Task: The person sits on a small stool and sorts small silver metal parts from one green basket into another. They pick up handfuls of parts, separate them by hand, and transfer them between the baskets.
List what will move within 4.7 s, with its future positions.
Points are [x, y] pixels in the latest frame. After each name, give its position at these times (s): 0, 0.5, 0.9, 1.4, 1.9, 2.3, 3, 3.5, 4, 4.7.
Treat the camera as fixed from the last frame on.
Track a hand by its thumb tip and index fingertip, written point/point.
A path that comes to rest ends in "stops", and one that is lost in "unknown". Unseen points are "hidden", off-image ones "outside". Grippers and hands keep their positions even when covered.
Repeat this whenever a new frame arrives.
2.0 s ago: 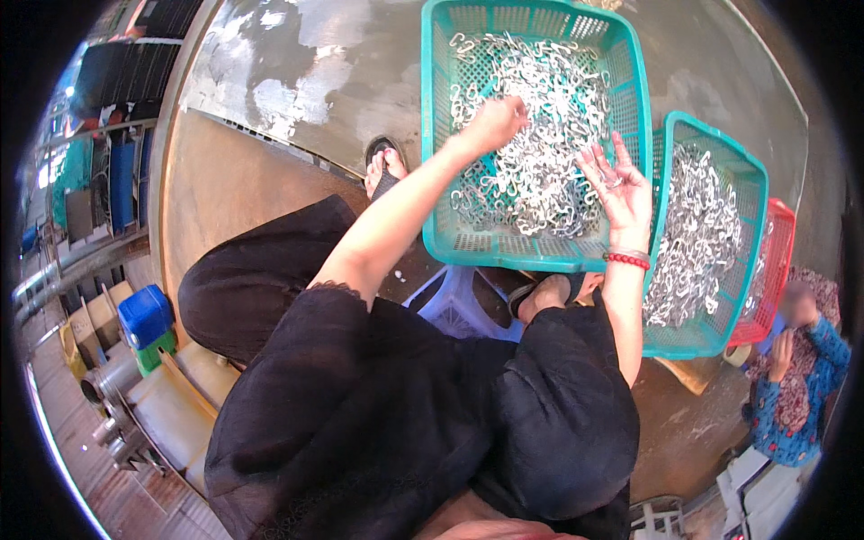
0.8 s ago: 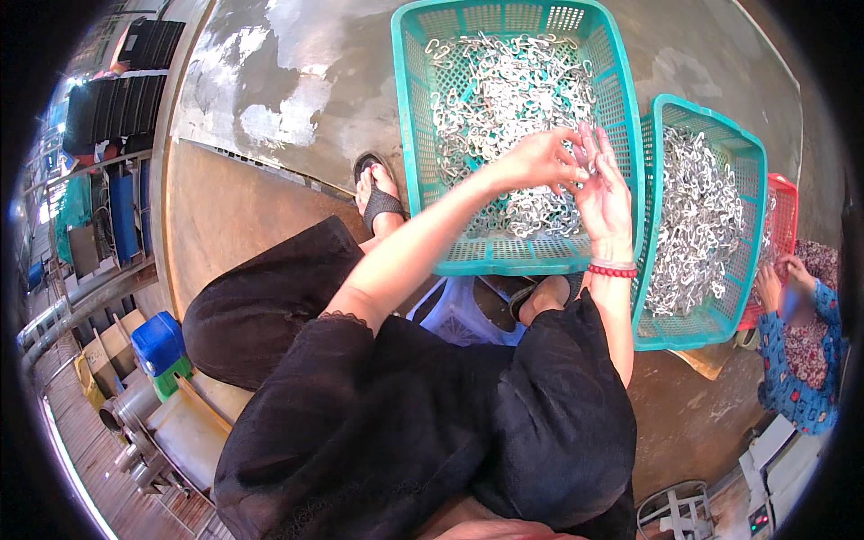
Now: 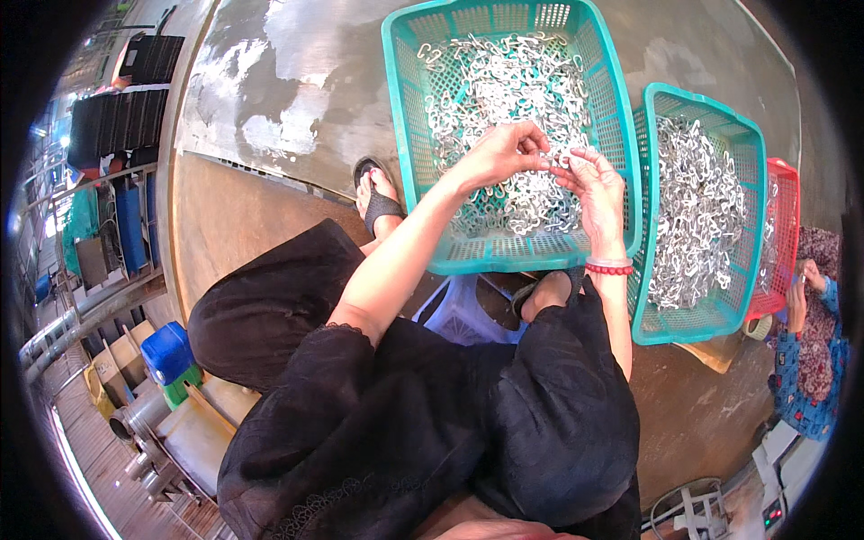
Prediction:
small bunch of silver metal hooks: [564, 159] [561, 180] [583, 179] [567, 172] [568, 179] [571, 160] [577, 178] [581, 161] [591, 155] [585, 178]
left hand: [546, 165]/[545, 151] [554, 177]/[555, 167] [562, 193]/[561, 186] [536, 170]/[543, 161] [545, 123]/[543, 115] [550, 121]/[546, 113] [537, 146]/[535, 135] [550, 130]/[544, 127] [554, 143]/[556, 137] [530, 171]/[529, 158]
right hand: [577, 161]/[569, 153] [572, 176]/[562, 171] [606, 171]/[598, 157] [570, 167]/[566, 160] [561, 174]/[557, 151] [584, 145]/[575, 136] [584, 168]/[584, 155] [583, 160]/[582, 148] [602, 155]/[597, 145] [583, 182]/[580, 163]

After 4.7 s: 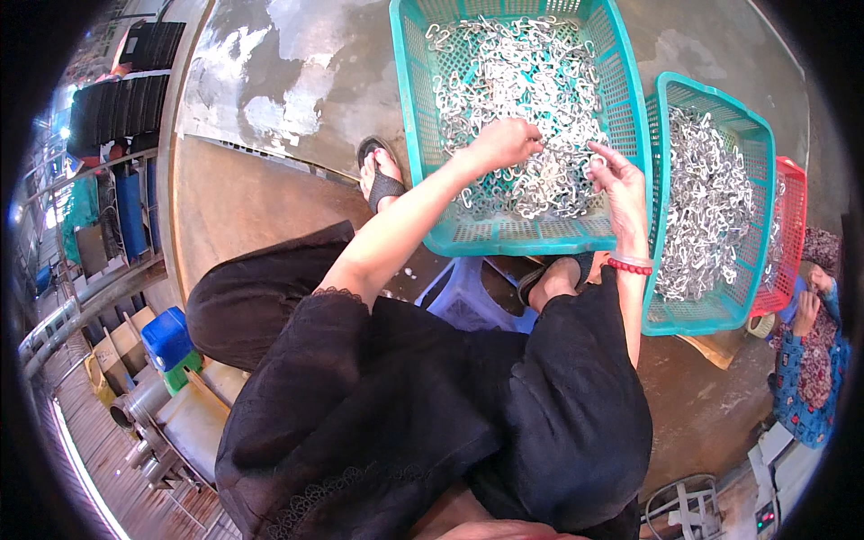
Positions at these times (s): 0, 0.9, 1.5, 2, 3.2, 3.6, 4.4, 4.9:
tangled clump of silver metal hooks: hidden hidden hidden hidden hidden [680, 261] [778, 309] [820, 187]
left hand: [539, 153]/[537, 140] [511, 105]/[504, 84] [580, 170]/[575, 164] [508, 145]/[518, 107] [492, 52]/[504, 15] [481, 35]/outside [519, 87]/[522, 69] [477, 40]/[488, 32]
right hand: [593, 166]/[590, 147] [594, 145]/[586, 141] [595, 153]/[589, 156] [591, 120]/[578, 98] [660, 234]/[702, 230] [655, 275]/[689, 252] [802, 317]/[795, 293] unknown

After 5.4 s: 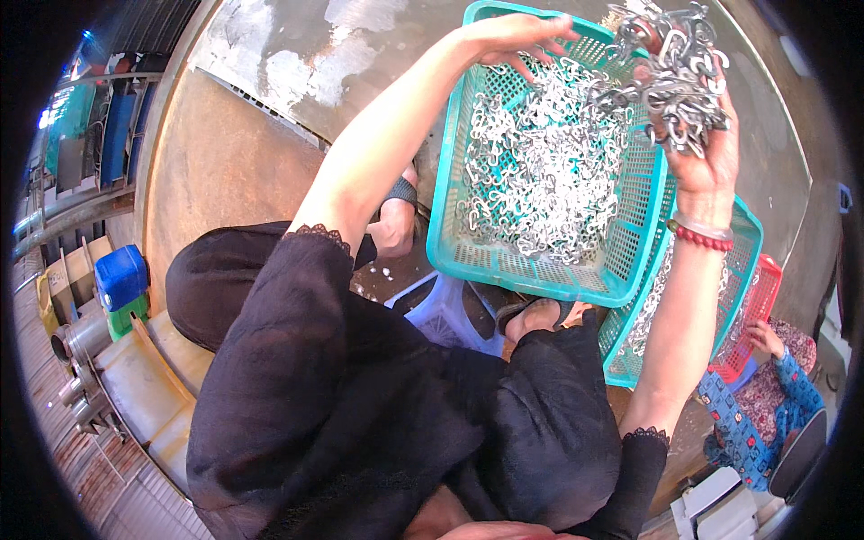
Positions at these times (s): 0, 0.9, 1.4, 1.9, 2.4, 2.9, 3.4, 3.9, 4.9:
tangled clump of silver metal hooks: [675, 74] [602, 63] [629, 79] hidden hidden hidden hidden hidden hidden
left hand: [575, 38]/[572, 54] [583, 35]/[592, 39] [618, 58]/[623, 58] [536, 123]/[543, 120] [556, 131]/[562, 119] [537, 119]/[565, 102] [578, 152]/[596, 114] [543, 171]/[568, 154] [530, 183]/[542, 169]
right hand: [712, 64]/[681, 40] [628, 87]/[621, 68] [648, 96]/[642, 76] [601, 206]/[595, 190] [563, 213]/[579, 174] [587, 207]/[588, 194] [596, 185]/[582, 178] [569, 198]/[562, 189] [583, 209]/[591, 188]

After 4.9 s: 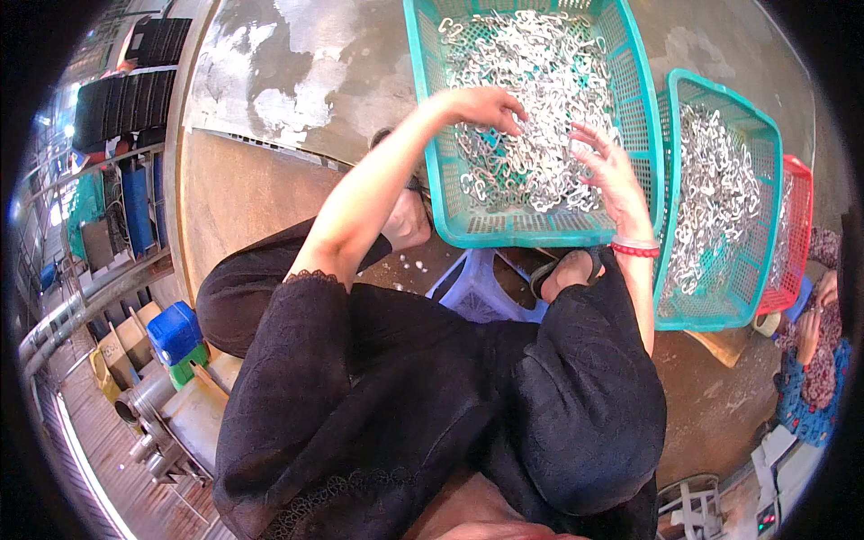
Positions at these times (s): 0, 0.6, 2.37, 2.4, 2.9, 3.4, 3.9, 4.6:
left hand: [518, 138]/[527, 122] [514, 118]/[516, 116] [551, 156]/[557, 133] [553, 159]/[562, 131] [543, 140]/[550, 122] [558, 136]/[565, 132] [510, 120]/[512, 103] [498, 7]/[497, 15]
right hand: [576, 147]/[581, 125] [585, 166]/[595, 173] [589, 161]/[589, 155] [594, 161]/[594, 156] [600, 160]/[602, 142] [614, 155]/[607, 142] [557, 188]/[559, 189] [564, 164]/[586, 134]

